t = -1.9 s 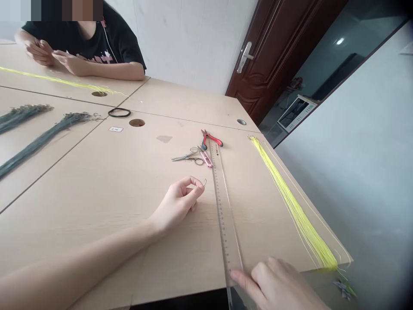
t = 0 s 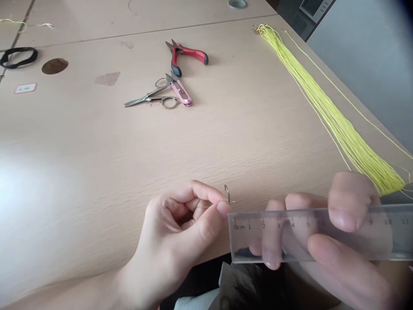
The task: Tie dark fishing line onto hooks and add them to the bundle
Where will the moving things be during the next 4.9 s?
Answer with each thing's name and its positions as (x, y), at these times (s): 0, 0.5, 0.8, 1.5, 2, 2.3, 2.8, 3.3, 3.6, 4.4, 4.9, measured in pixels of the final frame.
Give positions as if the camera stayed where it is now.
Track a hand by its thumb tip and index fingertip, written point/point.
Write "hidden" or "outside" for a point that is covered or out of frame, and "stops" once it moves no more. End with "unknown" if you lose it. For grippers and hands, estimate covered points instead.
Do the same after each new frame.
fishing hook with dark line: (228, 194) (234, 199) (238, 203) (238, 202) (237, 204) (236, 205) (234, 206) (234, 207) (235, 209) (239, 212) (241, 212)
left hand: (225, 207)/(219, 218) (231, 212)/(229, 217) (235, 217)/(235, 223) (237, 217)/(235, 223) (237, 221)/(234, 225) (240, 224)/(236, 227) (240, 225)/(239, 226) (235, 221)/(238, 228) (246, 229)/(242, 228) (247, 239)/(239, 237) (249, 238)/(242, 237)
right hand: (308, 234)/(341, 233) (315, 231)/(347, 228) (317, 228)/(343, 225) (317, 227)/(346, 224) (320, 229)/(347, 223) (323, 233)/(348, 226) (323, 234)/(347, 227) (319, 234)/(345, 227) (313, 231)/(341, 224) (315, 230)/(343, 223) (315, 232)/(340, 225)

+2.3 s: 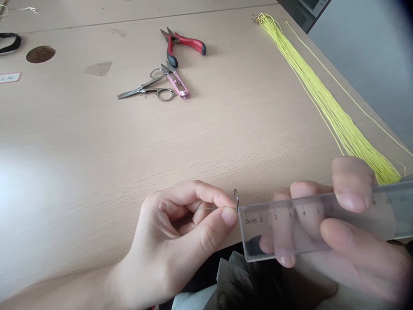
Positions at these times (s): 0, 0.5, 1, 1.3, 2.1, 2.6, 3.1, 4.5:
clear plastic ruler: (330, 222) (329, 222) (331, 223) (330, 223) (330, 225) (329, 225) (329, 224) (249, 118)
fishing hook with dark line: (237, 198) (235, 200) (235, 200) (235, 202) (239, 206) (242, 206) (242, 206) (188, 151)
left hand: (240, 218)/(236, 220) (241, 219)/(240, 220) (236, 214)/(238, 222) (247, 222)/(242, 222) (248, 233)/(239, 231) (251, 232)/(242, 231) (249, 230)/(240, 233) (182, 148)/(185, 176)
right hand: (328, 225)/(352, 217) (329, 225)/(351, 218) (324, 226)/(349, 218) (318, 223)/(345, 215) (320, 222)/(348, 214) (319, 224)/(344, 216) (325, 226)/(350, 218) (235, 162)/(236, 181)

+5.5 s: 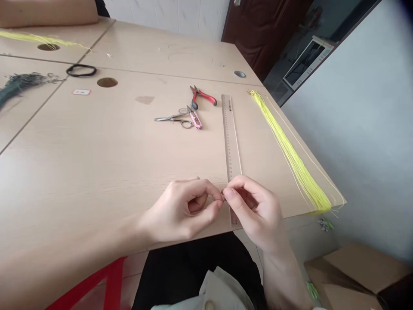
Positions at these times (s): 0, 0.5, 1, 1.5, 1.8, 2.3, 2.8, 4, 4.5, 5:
fishing hook with dark line: (223, 194) (237, 187) (248, 185) (245, 186) (241, 187) (232, 189) stops
right hand: (226, 189)/(228, 205) (237, 185)/(236, 198) (250, 184)/(250, 198) (246, 186)/(244, 195) (240, 189)/(241, 193) (236, 191)/(232, 187) (237, 193)/(233, 186) (236, 187)/(236, 190) (236, 189)/(235, 191) (238, 186)/(235, 187)

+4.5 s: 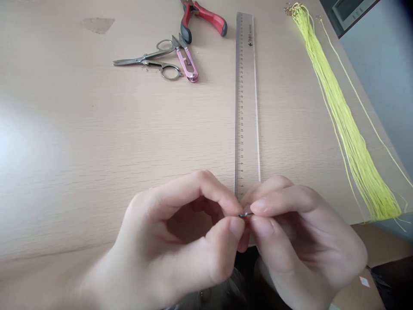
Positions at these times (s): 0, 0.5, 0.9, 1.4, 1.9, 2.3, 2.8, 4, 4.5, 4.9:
fishing hook with dark line: (248, 214) (249, 218) (251, 221) (251, 224) hidden hidden hidden hidden hidden hidden
right hand: (253, 213)/(252, 220) (259, 209)/(250, 209) (264, 210)/(260, 218) (266, 211)/(257, 221) unknown

